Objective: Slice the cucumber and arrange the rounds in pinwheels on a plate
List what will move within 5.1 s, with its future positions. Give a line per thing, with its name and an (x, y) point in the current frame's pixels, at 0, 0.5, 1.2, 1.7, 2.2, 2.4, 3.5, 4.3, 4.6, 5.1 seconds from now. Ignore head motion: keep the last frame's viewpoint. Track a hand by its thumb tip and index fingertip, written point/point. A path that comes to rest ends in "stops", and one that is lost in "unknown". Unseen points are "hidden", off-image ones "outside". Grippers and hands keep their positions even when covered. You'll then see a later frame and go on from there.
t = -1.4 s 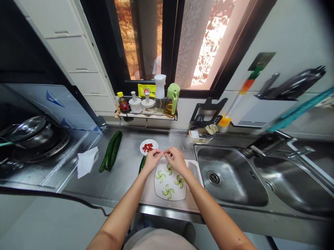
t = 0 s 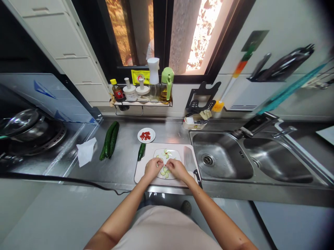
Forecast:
small red chili slice: (164, 165) (165, 169) (166, 170) (167, 171) hidden hidden (166, 172) stops
left hand: (162, 164)/(163, 163) (163, 170)/(164, 170) (164, 170)/(165, 171) (164, 170)/(165, 170) (164, 170)/(165, 170) (164, 169)/(165, 170) (146, 143)/(146, 142) (143, 136)/(144, 137) (143, 135)/(143, 137) (144, 133)/(144, 136)
right hand: (167, 165)/(167, 166) (168, 171)/(167, 173) (168, 171)/(168, 173) (169, 171)/(168, 171) (168, 170)/(168, 171) (168, 170)/(168, 171) (167, 165)/(167, 168) (172, 165)/(172, 168) stops

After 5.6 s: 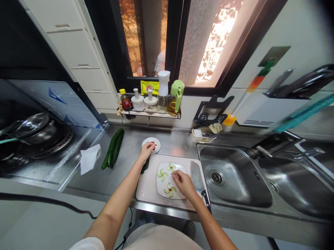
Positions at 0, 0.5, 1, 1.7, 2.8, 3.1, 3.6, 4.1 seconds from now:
small red chili slice: (155, 144) (164, 154) (165, 161) (165, 165) (161, 174) stops
left hand: (156, 144)/(155, 146) (163, 153)/(162, 154) (163, 160)/(165, 160) (157, 162)/(158, 162) (159, 173)/(160, 173) stops
right hand: (173, 175)/(173, 177) (168, 156)/(168, 159) (166, 161)/(167, 164) (166, 164)/(167, 166) (164, 173)/(163, 176) (164, 174)/(164, 175) stops

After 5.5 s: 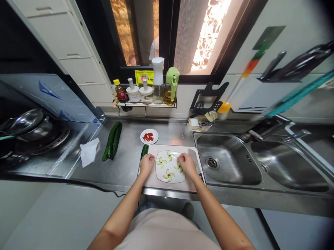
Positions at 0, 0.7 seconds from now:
left hand: (153, 159)/(154, 158) (155, 171)/(154, 168)
right hand: (179, 158)/(179, 159) (184, 175)/(185, 172)

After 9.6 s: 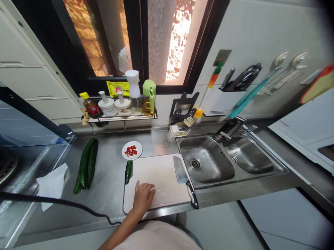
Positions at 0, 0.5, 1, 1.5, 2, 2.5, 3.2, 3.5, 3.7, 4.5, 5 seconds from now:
empty square white plate: hidden hidden (250, 185) (207, 169) (173, 153) (159, 148) (158, 145) stops
left hand: (154, 189)/(155, 187) (152, 187)/(154, 185) (151, 188)/(152, 186) (169, 181)/(169, 179) (166, 164)/(161, 164) (152, 157)/(149, 156) (151, 155)/(149, 153) (151, 155)/(149, 153) (151, 156)/(148, 153) (151, 156)/(149, 153) (138, 167)/(136, 164)

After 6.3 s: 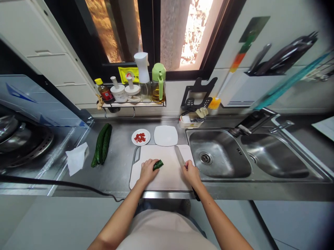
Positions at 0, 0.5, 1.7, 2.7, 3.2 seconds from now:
black-handled kitchen knife: (183, 163) (168, 160) (167, 168) stops
right hand: (185, 166)/(184, 165) (172, 168)/(173, 168) (173, 176)/(171, 173) stops

